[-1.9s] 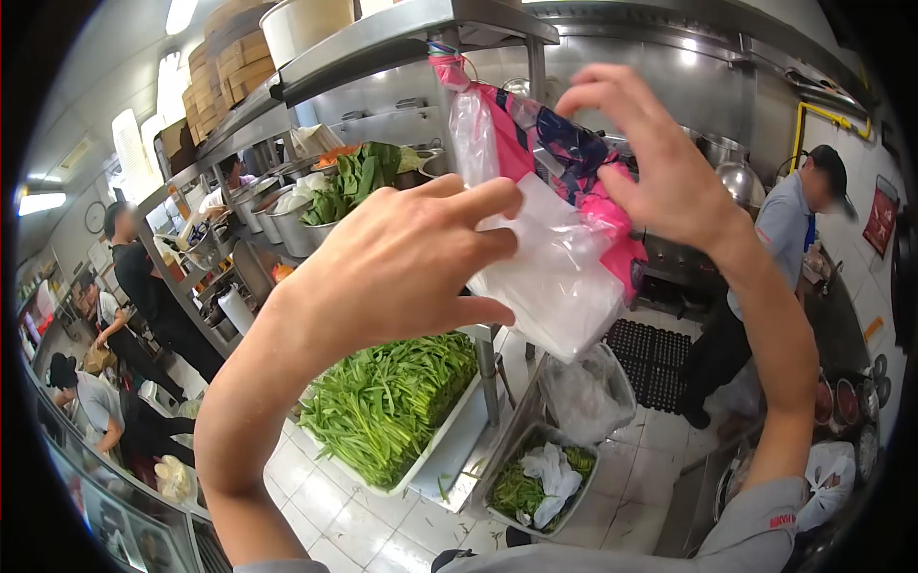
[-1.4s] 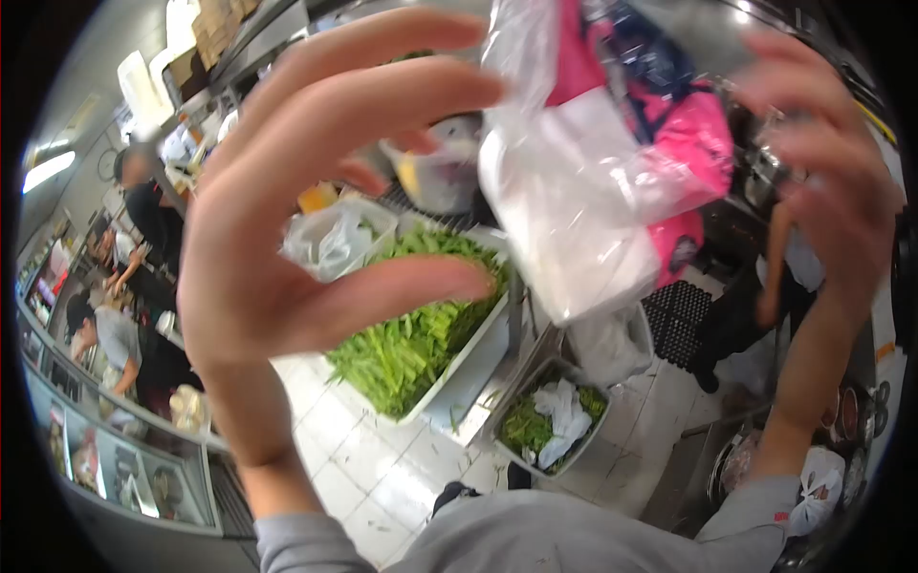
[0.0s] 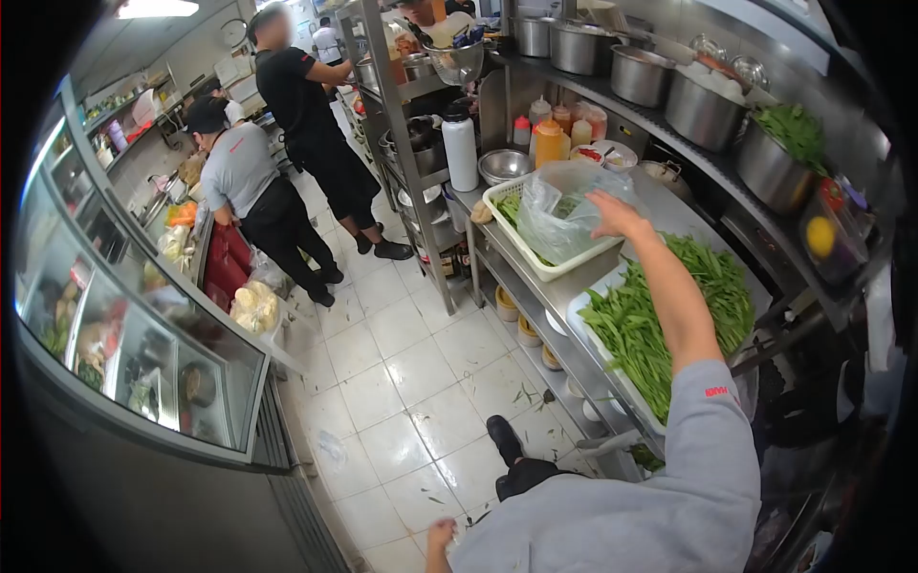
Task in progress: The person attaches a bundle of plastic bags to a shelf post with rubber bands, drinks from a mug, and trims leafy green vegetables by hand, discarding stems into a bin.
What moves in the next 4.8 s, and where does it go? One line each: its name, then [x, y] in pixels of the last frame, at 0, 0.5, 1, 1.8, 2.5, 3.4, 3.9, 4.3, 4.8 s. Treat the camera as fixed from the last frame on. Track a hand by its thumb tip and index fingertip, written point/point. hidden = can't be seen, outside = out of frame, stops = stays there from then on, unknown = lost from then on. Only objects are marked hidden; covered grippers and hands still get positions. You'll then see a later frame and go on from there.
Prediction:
clear plastic bag with blue print: [568, 209] [554, 149] [376, 240] [382, 332] [413, 315] [381, 389] [380, 387] [358, 374] [346, 265]
glass mug with cartoon print: hidden hidden hidden hidden hidden [501, 248] [494, 261] [460, 267] [384, 201]
left hand: [453, 519]/[454, 521] [391, 466]/[390, 467] [383, 282]/[366, 238] [345, 350]/[314, 310] [408, 312]/[407, 290] [385, 388]/[377, 384] [379, 375]/[375, 373] [357, 350]/[354, 349] [349, 232]/[347, 238]
right hand: [596, 233]/[588, 193] [598, 146]/[596, 144] [369, 286]/[354, 283] [370, 316]/[367, 316] [406, 314]/[406, 315] [498, 251]/[498, 250] [493, 267]/[489, 273] [462, 277]/[462, 285] [397, 202]/[399, 213]

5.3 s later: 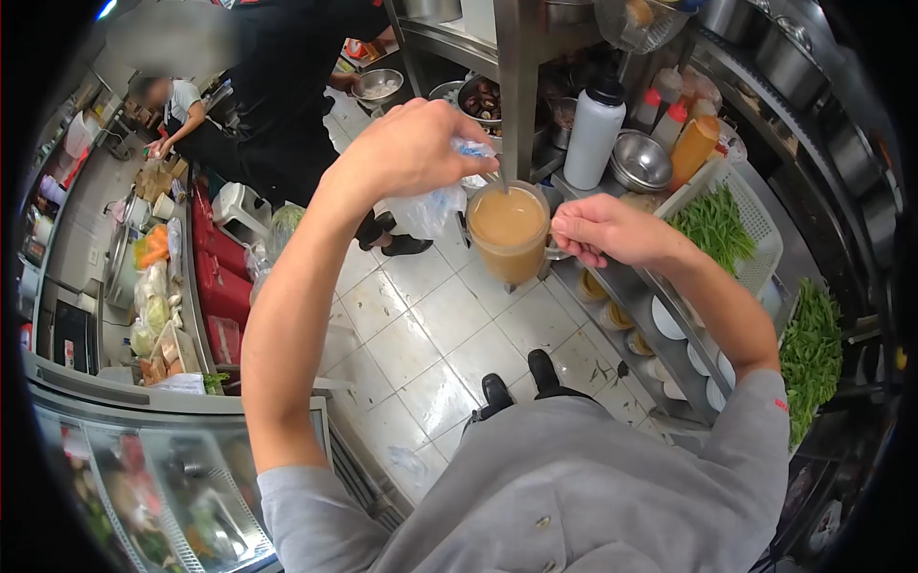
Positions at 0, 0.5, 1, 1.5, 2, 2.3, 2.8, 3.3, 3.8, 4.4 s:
clear plastic bag with blue print: [435, 198] [441, 183] [472, 142] [488, 228] [460, 246] [379, 350] [422, 422] [436, 464] [450, 453] [451, 442]
glass mug with cartoon print: [509, 232] [494, 211] [502, 199] [534, 225] [531, 251] [528, 273] [558, 333] [673, 404] [723, 397] [738, 392]
metal spoon: [503, 179] [501, 158] [490, 164] [501, 186] [512, 208] [485, 253] stops
left hand: [484, 163]/[474, 148] [480, 134]/[480, 121] [455, 143]/[472, 125] [516, 170]/[529, 154] [494, 190]/[491, 164] [409, 306]/[405, 277] [429, 399]/[424, 410] [449, 451]/[451, 445] [466, 434]/[454, 443] [468, 424]/[454, 431]
right hand: [554, 224]/[569, 250] [529, 194]/[553, 222] [540, 183]/[561, 214] [571, 196]/[587, 225] [581, 235]/[596, 257] [585, 259]/[600, 280] [619, 338]/[635, 360] [748, 414]/[736, 413] [789, 413]/[771, 417] [797, 413]/[782, 415]

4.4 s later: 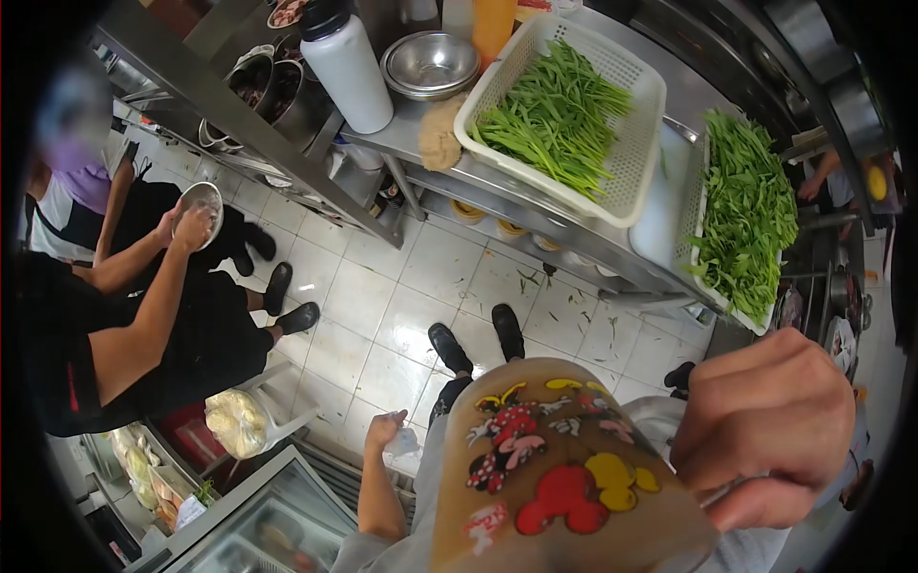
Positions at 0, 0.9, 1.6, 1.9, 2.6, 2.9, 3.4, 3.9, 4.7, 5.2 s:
clear plastic bag with blue print: [400, 437] [394, 440] [394, 449] [430, 459] [445, 452] [435, 418] [415, 346] [473, 268] [633, 141] hidden
glass mug with cartoon print: [559, 473] [576, 385] [507, 246] [474, 202] hidden hidden hidden hidden hidden hidden
left hand: [404, 414]/[399, 424] [398, 430]/[391, 427] [404, 440]/[408, 440] [441, 452]/[436, 452] [448, 443]/[453, 446] [434, 421]/[438, 419] [413, 326]/[426, 331] [448, 240]/[464, 244] [508, 246]/[494, 164] [462, 266]/[471, 243]
right hand: [693, 532]/[685, 482] [632, 388]/[637, 390] [517, 261]/[516, 273] [480, 210]/[478, 221] [477, 197]/[478, 202] [480, 197]/[481, 201] [484, 286]/[480, 285] [477, 300]/[465, 235] [621, 190]/[644, 121] unknown

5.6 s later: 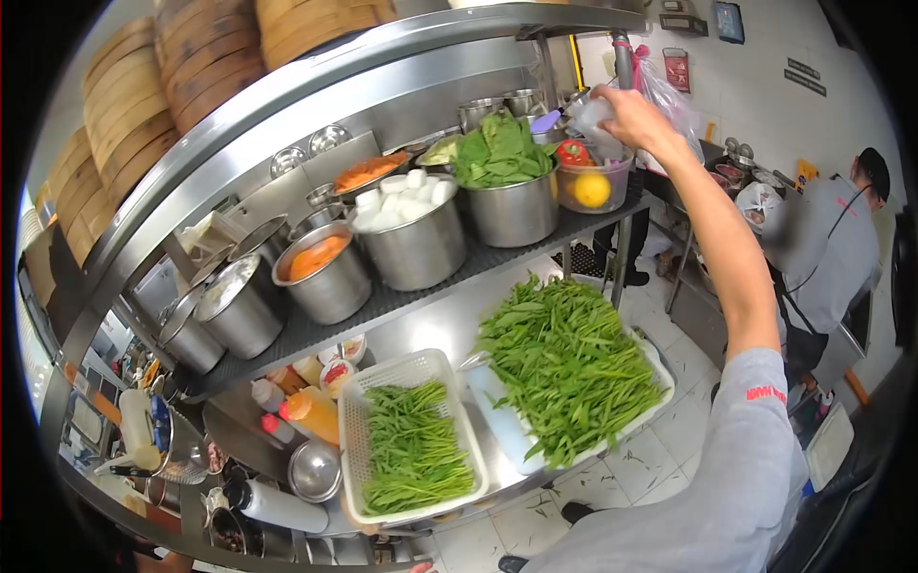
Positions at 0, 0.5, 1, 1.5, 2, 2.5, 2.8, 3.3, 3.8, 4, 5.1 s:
clear plastic bag with blue print: [597, 123] [540, 122] [538, 126] [552, 242] [554, 416] [536, 565] outside [524, 536] [422, 465] [374, 448] hidden
left hand: outside/[425, 566] [541, 528]/[537, 520] [550, 548]/[542, 541] [566, 567]/[557, 564] unknown
right hand: [605, 123]/[596, 96] [552, 111]/[534, 109] [557, 114]/[553, 117] [541, 125]/[538, 122] unknown

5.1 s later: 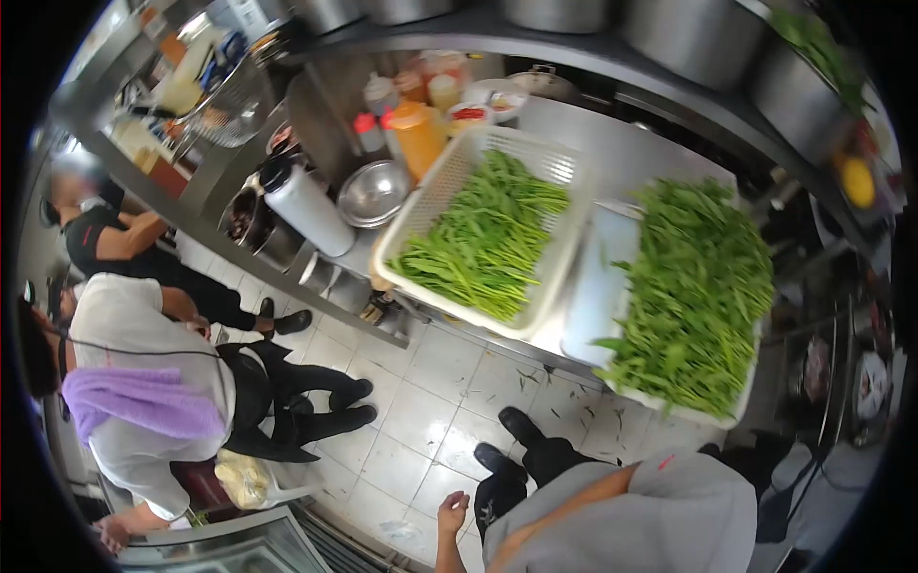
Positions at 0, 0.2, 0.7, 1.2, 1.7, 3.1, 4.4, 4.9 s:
small bunch of leafy green stalks: hidden hidden hidden hidden hidden [773, 312] [864, 267] [808, 379]
left hand: [467, 497]/[462, 495] [479, 506]/[474, 499] [580, 554]/[573, 543] [705, 473]/[704, 464] [746, 353]/[747, 344] [777, 314]/[779, 301] [863, 263]/[855, 249] [800, 387]/[799, 379]
right hand: [604, 533]/[607, 533] outside [717, 564]/[713, 564] unknown

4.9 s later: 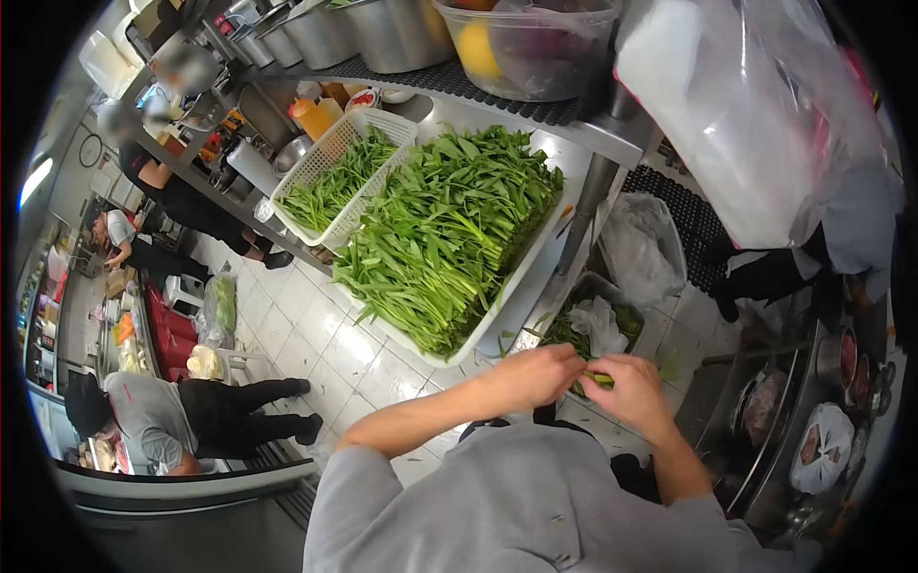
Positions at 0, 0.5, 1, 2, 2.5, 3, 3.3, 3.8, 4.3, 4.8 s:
small bunch of leafy green stalks: [595, 377] [649, 362] [641, 398] [531, 262] [593, 337] [627, 390] [634, 372] [639, 400] [632, 390] [606, 357]
leafy green stalk: hidden hidden [460, 215] [444, 251] [550, 317] hidden hidden hidden hidden hidden
leafy green stalk: hidden hidden hidden hidden [438, 249] [438, 249] [438, 249] [437, 254] [285, 158] [469, 356]
left hand: [572, 380]/[576, 369] [604, 340]/[606, 324] [446, 224]/[460, 207] [407, 250]/[411, 223] [562, 329]/[567, 306] [602, 386]/[597, 380] [589, 328]/[585, 319] [447, 277]/[436, 252] [248, 172]/[253, 158] [427, 337]/[441, 316]
right hand: [589, 380]/[592, 370] [640, 357]/[641, 353] [648, 357]/[638, 350] [491, 265]/[484, 238] [576, 333]/[571, 315] [606, 386]/[610, 383] [650, 345]/[649, 345] [678, 361]/[665, 358] [664, 340]/[644, 338] [557, 336]/[555, 311]

